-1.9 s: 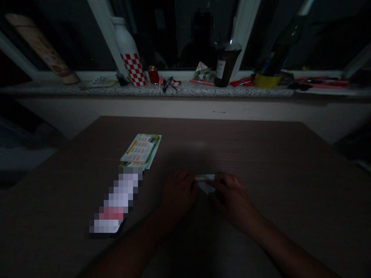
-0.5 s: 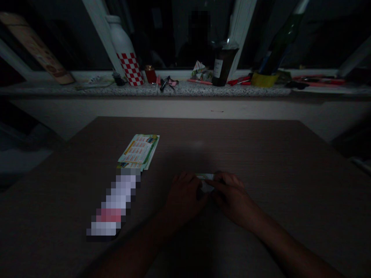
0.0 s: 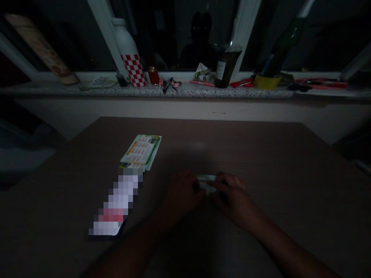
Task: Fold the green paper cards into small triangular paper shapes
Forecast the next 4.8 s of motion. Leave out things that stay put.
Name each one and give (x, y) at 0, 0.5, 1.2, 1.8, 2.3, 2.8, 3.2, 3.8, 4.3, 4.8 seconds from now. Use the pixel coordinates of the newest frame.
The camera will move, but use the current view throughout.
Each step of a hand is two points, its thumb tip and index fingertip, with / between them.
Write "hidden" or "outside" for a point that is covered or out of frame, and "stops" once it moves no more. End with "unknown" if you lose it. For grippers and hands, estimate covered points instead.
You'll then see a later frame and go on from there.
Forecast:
folded green and white paper card: (206, 184) (206, 184) (209, 184) (210, 189) (211, 193) (210, 192) (210, 192) (209, 195) (211, 199) (217, 208)
left hand: (203, 190)/(197, 188) (188, 175)/(186, 177) (205, 192)/(208, 186) (209, 199)/(209, 199) (208, 205)/(214, 192) (208, 203)/(212, 196) (208, 200)/(210, 196) (206, 187)/(205, 186) (212, 196)/(212, 199) (213, 204)/(214, 201)
right hand: (214, 195)/(206, 183) (214, 195)/(206, 183) (214, 195)/(210, 185) (218, 185)/(216, 187) (216, 198)/(210, 189) (216, 203)/(209, 194) (216, 203)/(209, 195) (215, 194)/(210, 186) (217, 195)/(216, 197) (219, 192)/(218, 195)

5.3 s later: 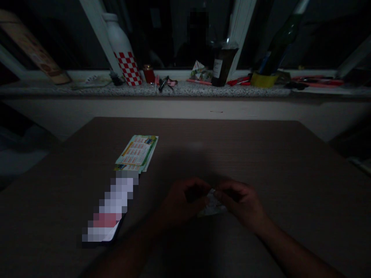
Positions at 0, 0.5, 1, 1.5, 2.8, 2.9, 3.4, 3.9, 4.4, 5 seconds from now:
folded green and white paper card: (212, 204) (214, 193) (206, 197) (204, 195) stops
left hand: (210, 200)/(210, 194) (208, 195)/(210, 198) (199, 186)/(202, 185) (205, 210)/(209, 190) (195, 190)/(194, 191) (195, 190)/(195, 190) (196, 190)/(195, 189) (197, 190)/(195, 189) (202, 192)/(197, 188) (187, 193)/(184, 193)
right hand: (215, 194)/(215, 196) (223, 189)/(223, 192) (221, 194)/(212, 186) (213, 202)/(207, 198) (210, 194)/(207, 194) (209, 193)/(207, 193) (209, 193)/(207, 193) (206, 193)/(207, 191) (218, 192)/(215, 192) (217, 193)/(215, 192)

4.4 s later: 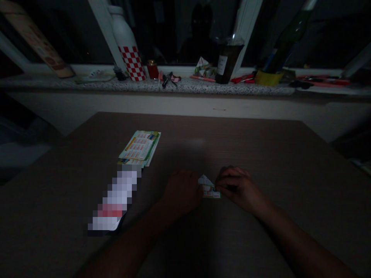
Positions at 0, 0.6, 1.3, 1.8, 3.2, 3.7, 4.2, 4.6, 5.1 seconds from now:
folded green and white paper card: (207, 188) (205, 188) (205, 183) (207, 189) (207, 192) (204, 188) (212, 179) stops
left hand: (203, 187)/(198, 183) (188, 187)/(185, 187) (203, 186)/(201, 173) (203, 187)/(199, 184) (213, 193)/(209, 190) (208, 188)/(207, 184) (203, 178)/(202, 172) (200, 174)/(199, 171) (203, 177)/(202, 179)
right hand: (218, 188)/(216, 188) (218, 188)/(215, 187) (213, 189)/(209, 182) (213, 188)/(213, 186) (217, 190)/(230, 204) (232, 177)/(234, 206) (222, 179)/(223, 185) stops

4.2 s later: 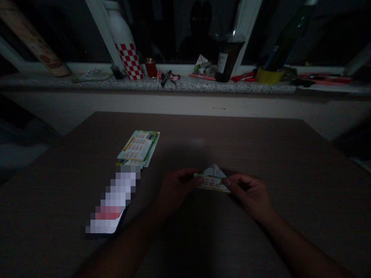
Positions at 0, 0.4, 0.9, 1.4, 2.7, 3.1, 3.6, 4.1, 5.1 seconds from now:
folded green and white paper card: (213, 180) (213, 178) (212, 179) (212, 180) (212, 186) (211, 188) (208, 191) stops
left hand: (203, 179)/(202, 173) (200, 175)/(199, 172) (203, 178)/(202, 180) (202, 178)/(201, 183) (202, 179)/(197, 192) (201, 182)/(195, 194) (200, 188)/(201, 186) (204, 193)/(204, 193) (199, 193)/(201, 193)
right hand: (223, 180)/(224, 186) (225, 179)/(224, 184) (224, 181)/(223, 184) (224, 180)/(223, 186) (224, 178)/(228, 193) (221, 181)/(231, 196) (215, 187)/(216, 188) (212, 192)/(213, 191) (221, 192)/(216, 191)

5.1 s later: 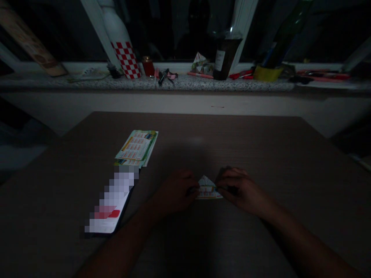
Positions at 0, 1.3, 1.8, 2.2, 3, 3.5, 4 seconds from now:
folded green and white paper card: (208, 189) (206, 184) (208, 183) (213, 183) (216, 197) (213, 195) (208, 186)
left hand: (198, 192)/(200, 191) (198, 188)/(199, 188) (202, 191)/(203, 184) (202, 193)/(202, 187) (200, 192)/(209, 181) (202, 194)/(204, 190) (199, 196)/(198, 193)
right hand: (220, 190)/(215, 189) (220, 187)/(214, 185) (223, 184)/(218, 182) (225, 181)/(219, 177) (221, 186)/(207, 172) (218, 189)/(209, 178) (216, 197)/(210, 193)

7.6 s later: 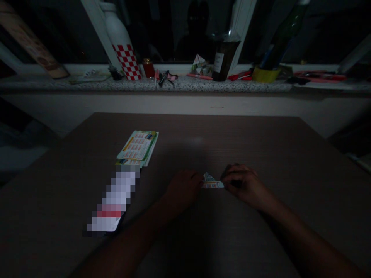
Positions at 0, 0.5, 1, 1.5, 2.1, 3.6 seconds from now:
folded green and white paper card: (210, 182) (209, 181) (207, 180) (207, 182) (210, 182) (219, 177)
left hand: (202, 183)/(203, 180) (205, 184)/(203, 181) (205, 186)/(203, 180) (190, 185)/(190, 182) (199, 186)/(199, 185) (206, 183)/(207, 187)
right hand: (225, 182)/(221, 183) (214, 187)/(212, 186) (214, 186)/(212, 186) (215, 185)/(213, 186) (215, 187)/(210, 174) (215, 183)/(221, 177)

